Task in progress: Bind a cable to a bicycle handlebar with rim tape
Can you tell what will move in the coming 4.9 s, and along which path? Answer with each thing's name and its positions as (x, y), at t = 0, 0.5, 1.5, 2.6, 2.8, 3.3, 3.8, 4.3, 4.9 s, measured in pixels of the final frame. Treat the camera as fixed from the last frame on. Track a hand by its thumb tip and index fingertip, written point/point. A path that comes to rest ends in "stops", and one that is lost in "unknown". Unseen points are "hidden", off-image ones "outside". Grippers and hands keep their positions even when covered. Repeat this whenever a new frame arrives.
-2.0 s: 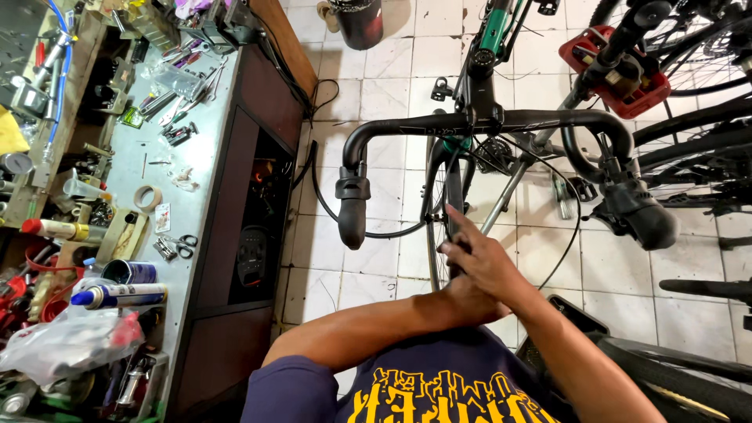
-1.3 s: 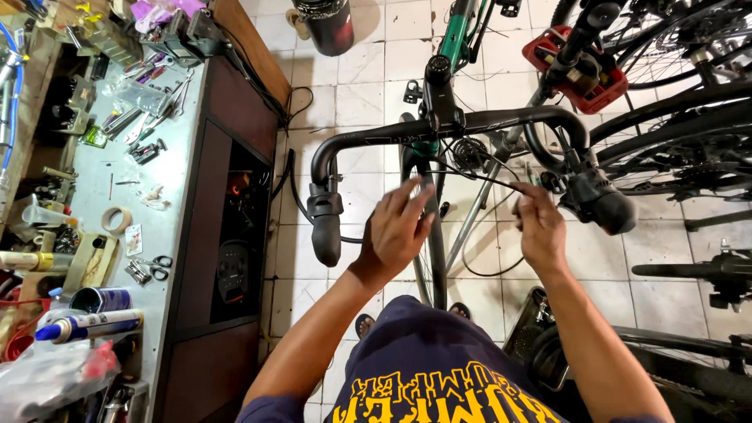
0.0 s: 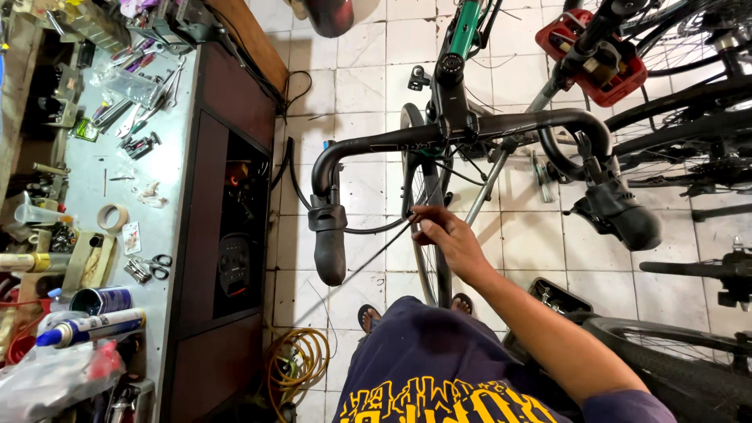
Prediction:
green bicycle's black drop handlebar and front wheel: (456, 132) (456, 132) (454, 129) (440, 134) (438, 136) (440, 131) (437, 125) (431, 123) (427, 125)
thin black cable housing: (376, 254) (368, 263) (363, 188) (360, 153) (367, 144) (352, 145) (353, 137) (360, 133) (364, 132)
left hand: (262, 395)/(264, 396) (220, 344)/(222, 338) (327, 199)/(314, 196) (308, 152)/(291, 152) (305, 152)/(289, 156) (308, 152)/(287, 155) (308, 143)/(287, 144) (311, 138)/(290, 138) (310, 134)/(290, 141)
right hand: (425, 222)/(413, 212) (406, 238)/(408, 227) (444, 240)/(450, 219) (461, 219)/(474, 200) (469, 195)/(484, 167) (458, 174)/(457, 166) (456, 171)/(453, 164) (466, 176)/(477, 152) (454, 174)/(458, 156)

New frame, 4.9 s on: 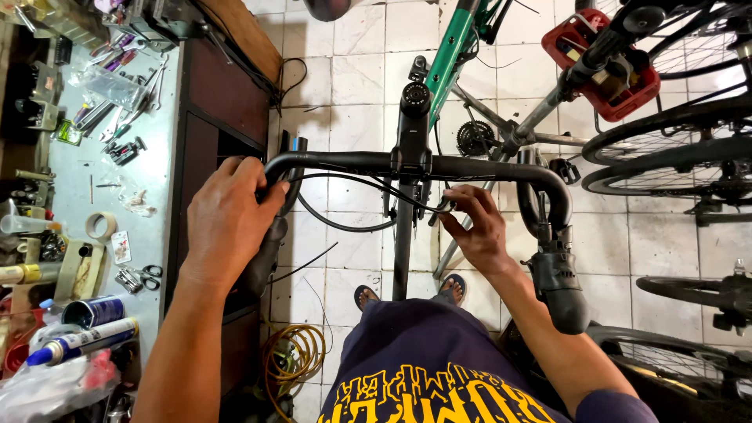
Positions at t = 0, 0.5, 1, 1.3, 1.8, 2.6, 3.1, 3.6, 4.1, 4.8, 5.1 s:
green bicycle's black drop handlebar and front wheel: (411, 165) (409, 162) (405, 163) (403, 159) (409, 161) (409, 160) (411, 158) (397, 155) (394, 159) (390, 157) (402, 152)
thin black cable housing: (341, 176) (325, 168) (324, 163) (319, 161) (321, 156) (325, 157) (332, 161) (326, 148) (329, 141) (318, 140) (326, 139)
left hand: (281, 181)/(258, 190) (282, 179)/(258, 182) (278, 173)/(259, 176) (279, 171)/(259, 161) (284, 171)/(269, 161) (282, 174)/(269, 161) (282, 172)/(270, 151) (269, 142)/(264, 116) (276, 130)/(265, 121) (286, 123)/(271, 124) (285, 126)/(275, 120)
right hand: (441, 210)/(446, 194) (435, 205)/(435, 198) (446, 201)/(445, 196) (446, 200)/(445, 195) (447, 198)/(447, 195) (462, 205)/(455, 193) (440, 211)/(430, 199) (426, 209)/(418, 198) (421, 209)/(424, 200) (419, 265)/(434, 245) (435, 341)/(442, 332)

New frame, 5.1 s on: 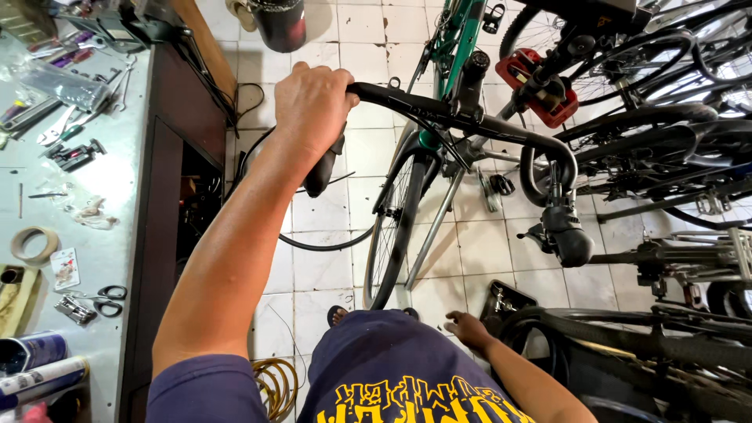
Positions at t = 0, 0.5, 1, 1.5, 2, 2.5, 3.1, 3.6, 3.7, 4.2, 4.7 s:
thin black cable housing: (394, 108) (396, 119) stops
left hand: (357, 95)/(345, 91) (359, 103)/(354, 88) (356, 101)/(350, 86) (354, 111)/(348, 88) (357, 117)/(352, 90) (364, 114)/(356, 87) stops
right hand: (445, 326)/(446, 319) (458, 278)/(455, 274) (465, 177)/(477, 159) (468, 169)/(468, 156) (467, 172)/(466, 152) (467, 161)/(468, 150) (468, 162)/(466, 149) (467, 161)/(464, 150) (469, 160)/(466, 149) (468, 159)/(465, 148) (452, 166)/(461, 152)

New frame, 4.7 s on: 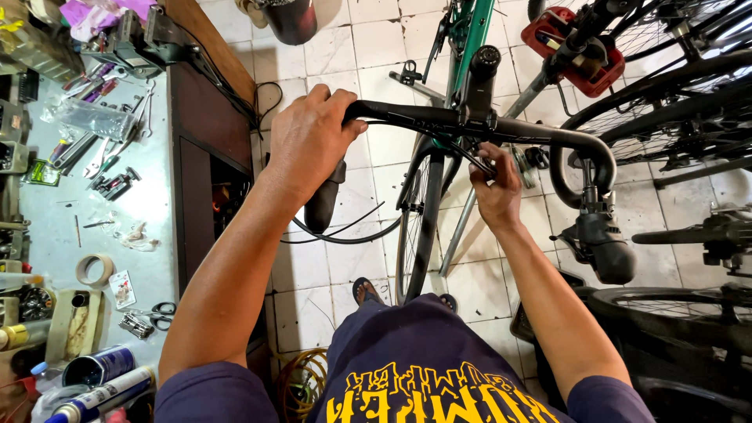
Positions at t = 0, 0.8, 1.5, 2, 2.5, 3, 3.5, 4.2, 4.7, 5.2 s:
green bicycle's black drop handlebar and front wheel: (476, 123) (461, 122) (490, 117) (521, 138) (508, 126) (509, 153) (496, 161) stops
thin black cable housing: (399, 125) (450, 129) (377, 156) stops
left hand: (364, 127)/(350, 100) (358, 127)/(352, 102) (348, 176)/(352, 155) (232, 147)/(251, 136) (278, 95)/(289, 91) (331, 79)/(338, 89) (366, 33)/(369, 49) outside outside outside
right hand: (474, 164)/(482, 149) (440, 266)/(428, 274) (446, 287)/(449, 278) (447, 266)/(455, 247) (450, 225)/(452, 225) (440, 216)/(474, 221) unknown

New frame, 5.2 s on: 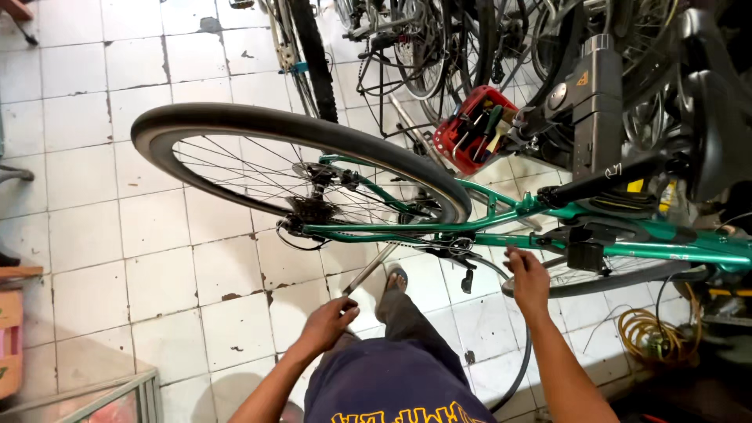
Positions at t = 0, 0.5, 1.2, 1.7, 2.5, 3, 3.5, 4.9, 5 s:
strip of black rim tape: hidden (479, 136) (479, 119) (525, 247) (594, 386) outside outside outside outside
left hand: (356, 310)/(356, 309) (333, 311)/(333, 309) (352, 280)/(350, 282) (413, 308)/(414, 307) (598, 373)/(597, 378) (674, 396)/(671, 400) outside (713, 331)/(691, 333) (718, 330)/(706, 324)
right hand: (516, 254)/(510, 252) (479, 135)/(476, 135) (480, 122)/(483, 124) (525, 242)/(532, 245) (595, 411)/(594, 405) outside outside outside outside

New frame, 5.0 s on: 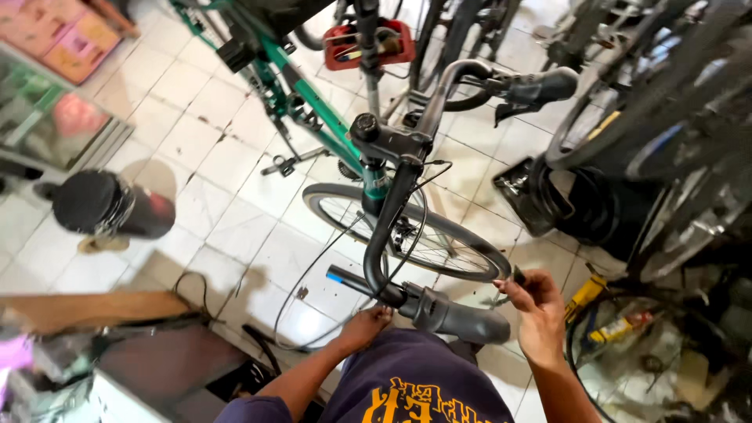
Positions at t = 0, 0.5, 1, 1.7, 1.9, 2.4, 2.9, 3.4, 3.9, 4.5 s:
green bicycle's black drop handlebar and front wheel: (415, 149) (415, 149) (401, 156) (386, 172) stops
thin black cable housing: (335, 329) (335, 329) (335, 329) (296, 260) (292, 258) (314, 217) (313, 220) (315, 223) (312, 215) (338, 212)
strip of black rim tape: (517, 278) (539, 263) (507, 241) (473, 210) (470, 209) (455, 180) (453, 175) (448, 173) (468, 183) (439, 193)
left hand: (390, 317)/(391, 310) (450, 314)/(436, 291) (392, 323)/(380, 301) (384, 233)/(386, 207) (391, 221)/(391, 221) (425, 203)/(417, 209) (419, 203)/(425, 196) (433, 197)/(439, 191) (426, 201)/(428, 194) (457, 231)/(444, 232)
right hand: (508, 287)/(520, 283) (529, 258)/(542, 257) (505, 245)/(510, 241) (467, 219)/(470, 211) (464, 216)/(467, 208) (447, 184)/(451, 181) (443, 180)/(448, 178) (448, 171)/(442, 172) (447, 190)/(443, 183) (427, 199)/(426, 192)

